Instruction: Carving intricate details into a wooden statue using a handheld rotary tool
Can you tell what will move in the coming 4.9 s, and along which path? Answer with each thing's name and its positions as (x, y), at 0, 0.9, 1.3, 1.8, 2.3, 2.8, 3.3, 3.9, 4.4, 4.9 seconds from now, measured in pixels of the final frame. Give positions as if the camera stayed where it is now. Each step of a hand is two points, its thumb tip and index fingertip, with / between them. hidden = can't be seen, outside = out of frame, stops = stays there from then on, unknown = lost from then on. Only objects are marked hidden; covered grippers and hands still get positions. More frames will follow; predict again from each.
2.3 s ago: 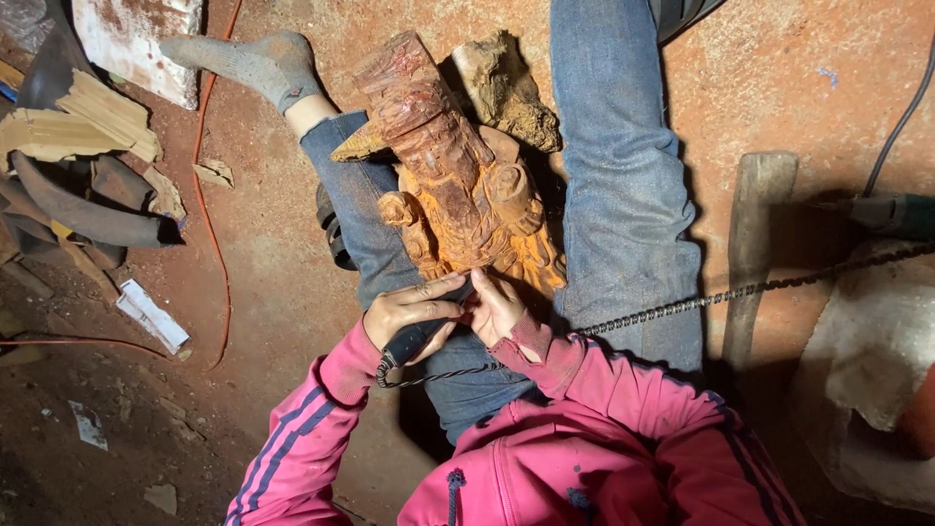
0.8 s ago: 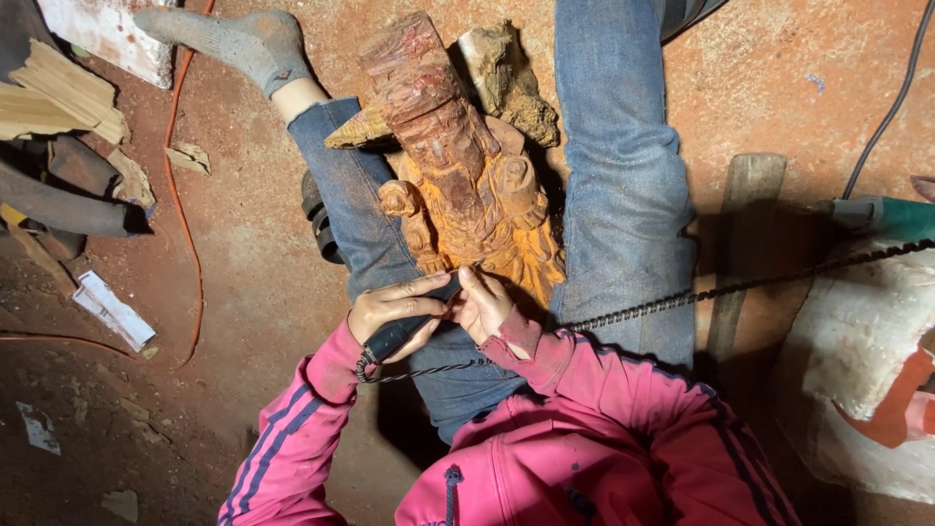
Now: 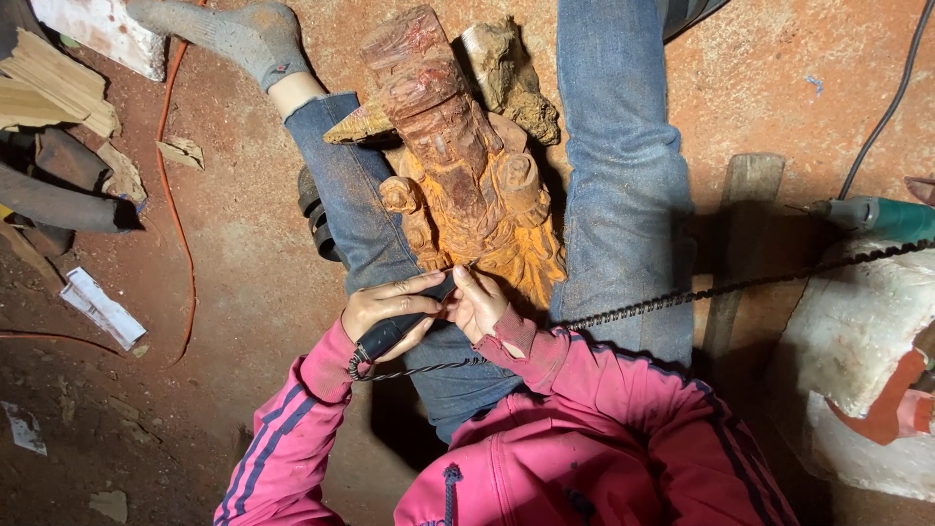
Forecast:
black rotary carving tool: (400, 320) (396, 322) (415, 329) (422, 322) (432, 352) (509, 374) (529, 360) (488, 361) (529, 348) (541, 351)
left hand: (425, 319)/(436, 315) (420, 320)/(430, 314) (445, 323)/(454, 318) (450, 318)/(460, 314) (449, 345)/(456, 333) (535, 376)/(530, 384) (508, 365)/(499, 380) (475, 352)/(492, 374) (479, 352)/(477, 366) (464, 354)/(486, 373)
right hand: (462, 264)/(445, 274) (450, 265)/(437, 276) (470, 270)/(455, 274) (481, 265)/(466, 275) (463, 279)/(449, 293) (432, 336)/(441, 328) (511, 313)/(518, 286) (468, 327)/(478, 299) (548, 303)/(562, 271) (587, 328)/(607, 288)

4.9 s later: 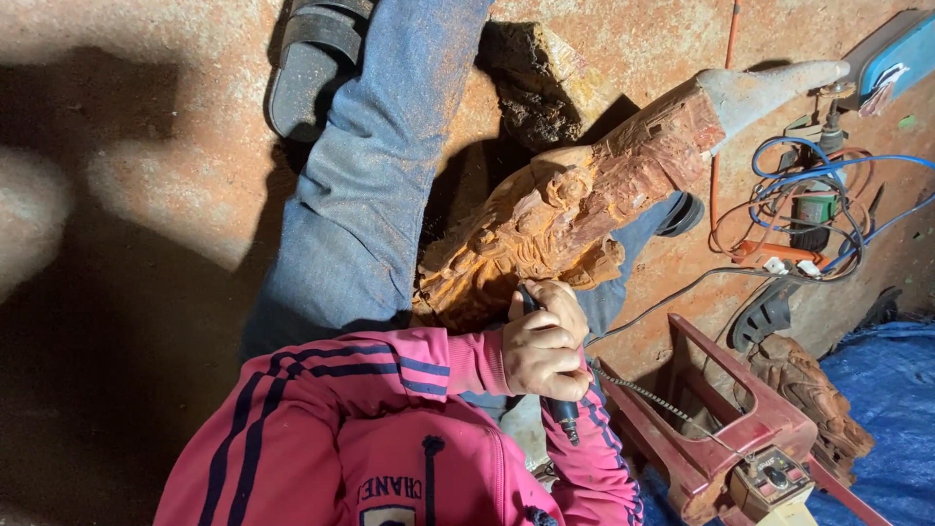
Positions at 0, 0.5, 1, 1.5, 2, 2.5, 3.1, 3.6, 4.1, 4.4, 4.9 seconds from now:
black rotary carving tool: (548, 361) (549, 365) (537, 377) (465, 340) (450, 291) (469, 296) (472, 296) (465, 290) stops
left hand: (594, 353)/(579, 372) (586, 359)/(580, 374) (577, 394)/(574, 404) (501, 383)/(499, 385) (441, 316)/(468, 302) (465, 306)/(483, 271) (471, 305)/(487, 271) (465, 298)/(473, 260) (468, 299)/(475, 261) (468, 301)/(479, 264) (467, 297)/(473, 258)
right hand: (545, 354)/(564, 335) (505, 313)/(534, 293) (514, 325)/(538, 310) (482, 298)/(467, 278) (481, 267)/(477, 251) (489, 280)/(483, 284) (492, 277)/(487, 281) (484, 273)/(480, 277) stops

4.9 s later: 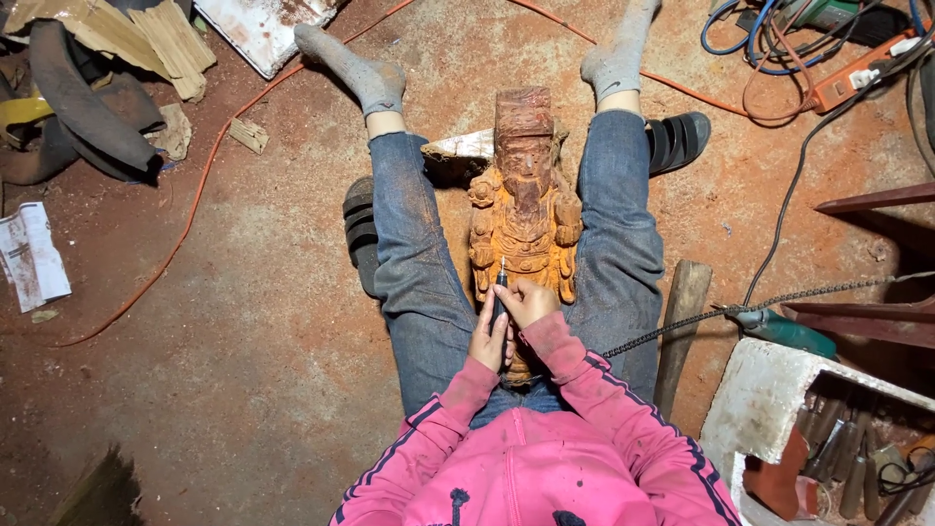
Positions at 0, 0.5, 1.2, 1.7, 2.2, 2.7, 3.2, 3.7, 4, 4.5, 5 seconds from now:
black rotary carving tool: (500, 310) (506, 314) (501, 312) (508, 316) (521, 333) (504, 326) (505, 322) (502, 320) (496, 320) (477, 313) (474, 313)
left hand: (501, 314)/(489, 287) (510, 318)/(502, 289) (503, 317)/(491, 289) (510, 321)/(500, 292) (522, 337)/(507, 301) (502, 332)/(490, 303) (503, 328)/(493, 302) (503, 331)/(493, 303) (496, 334)/(488, 304) (476, 322)/(479, 292) (477, 321)/(480, 289)
right hand: (497, 290)/(508, 298) (507, 292)/(516, 299) (496, 291)/(511, 299) (505, 295)/(518, 303) (508, 302)/(524, 310) (494, 289)/(511, 306) (496, 286)/(510, 303) (495, 288)/(511, 306) (490, 292)/(504, 311) (490, 289)/(496, 310) (489, 288)/(493, 307)

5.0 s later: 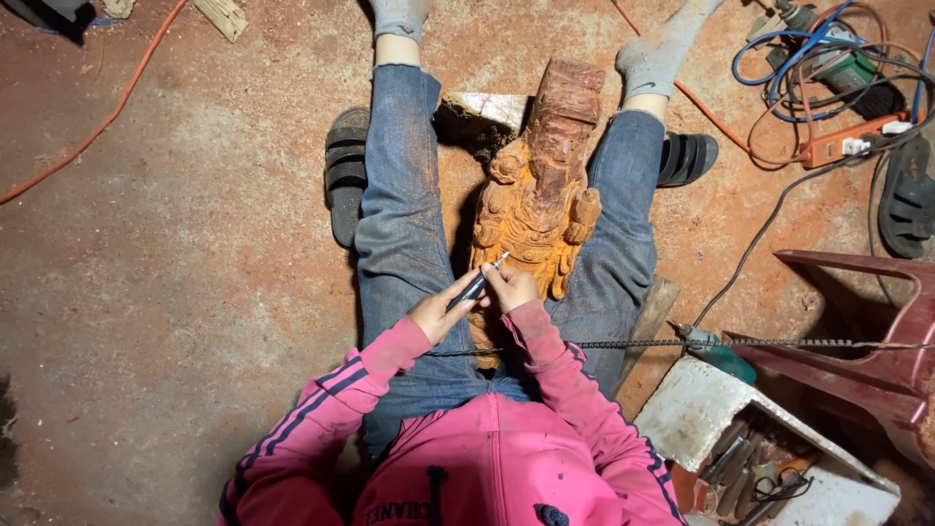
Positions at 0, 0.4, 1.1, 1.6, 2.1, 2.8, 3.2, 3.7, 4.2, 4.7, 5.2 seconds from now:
black rotary carving tool: (469, 292) (468, 293) (472, 289) (465, 287) (460, 278) (473, 286) (494, 303) (510, 316) stops
left hand: (475, 304)/(484, 270) (471, 303)/(478, 271) (477, 302)/(486, 267) (471, 302)/(482, 268) (460, 293)/(475, 262) (474, 302)/(487, 263) (491, 318)/(492, 285) (516, 326)/(507, 287) (512, 327)/(504, 289) (507, 329)/(501, 292) (515, 329)/(506, 292)
right hand: (486, 268)/(485, 288) (483, 267)/(484, 289) (489, 263)/(485, 283) (484, 264)/(481, 283) (488, 258)/(480, 274) (488, 260)/(482, 277) (508, 271)/(506, 295) (511, 280)/(524, 302) stops

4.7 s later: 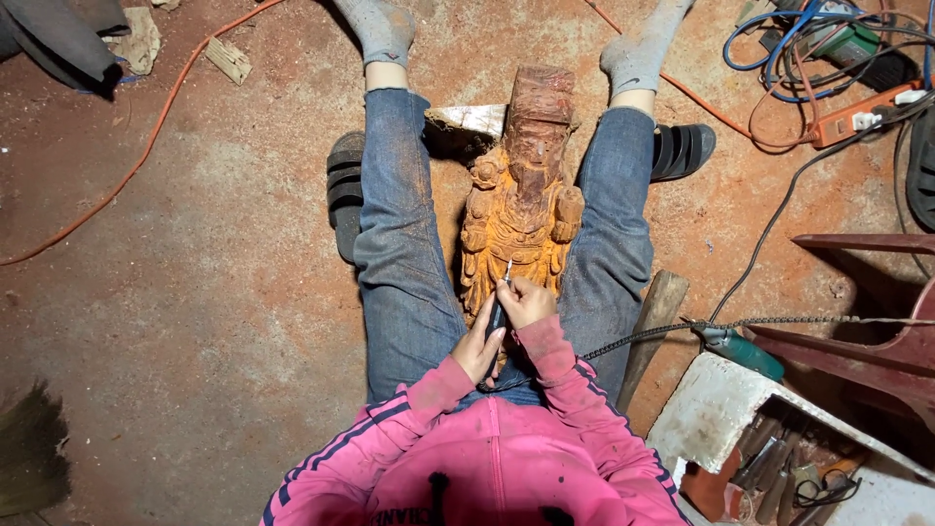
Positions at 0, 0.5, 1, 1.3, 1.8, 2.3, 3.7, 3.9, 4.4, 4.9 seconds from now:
black rotary carving tool: (497, 317) (503, 319) (507, 321) (502, 318) (503, 312) (507, 314) (450, 260) (451, 258) (470, 284) (520, 312)
left hand: (498, 330)/(492, 294) (507, 329)/(496, 294) (510, 333)/(499, 298) (503, 330)/(495, 294) (504, 324)/(496, 289) (511, 328)/(503, 292) (450, 274)/(467, 253) (448, 272)/(465, 251) (473, 297)/(489, 263) (530, 327)/(520, 318)
right hand: (497, 284)/(516, 307) (499, 282)/(517, 305) (503, 285)/(520, 305) (499, 284)/(517, 305) (500, 279)/(516, 299) (508, 277)/(518, 299) (483, 253)/(473, 261) (483, 251)/(473, 258) (498, 265)/(486, 273) (522, 275)/(522, 293)

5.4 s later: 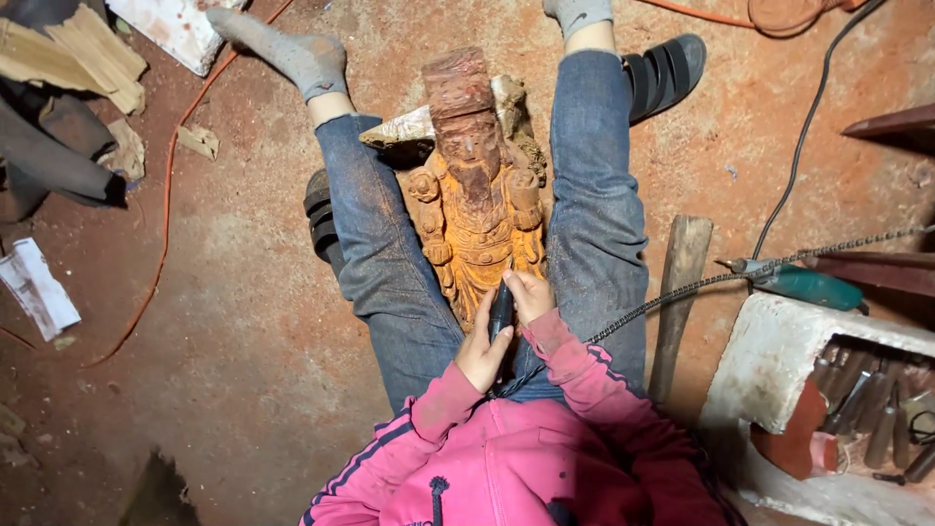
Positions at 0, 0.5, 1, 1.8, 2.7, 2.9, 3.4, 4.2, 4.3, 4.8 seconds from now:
black rotary carving tool: (501, 316) (498, 311) (495, 312) (496, 309) (503, 314) (511, 324) (515, 325) (530, 327) (537, 320) (539, 299)
left hand: (509, 327)/(492, 286) (510, 327)/(499, 278) (505, 327)/(495, 280) (507, 327)/(496, 278) (513, 328)/(492, 287) (519, 329)/(504, 304) (521, 330)/(512, 310) (535, 335)/(523, 308) (542, 337)/(529, 304) (550, 329)/(541, 303)
right hand: (508, 274)/(505, 293) (505, 271)/(503, 292) (502, 272)/(501, 293) (503, 269)/(501, 293) (499, 269)/(496, 287) (502, 271)/(500, 293) (497, 273)/(498, 298) (513, 274)/(515, 295) (515, 276)/(523, 293) (513, 275)/(531, 290)

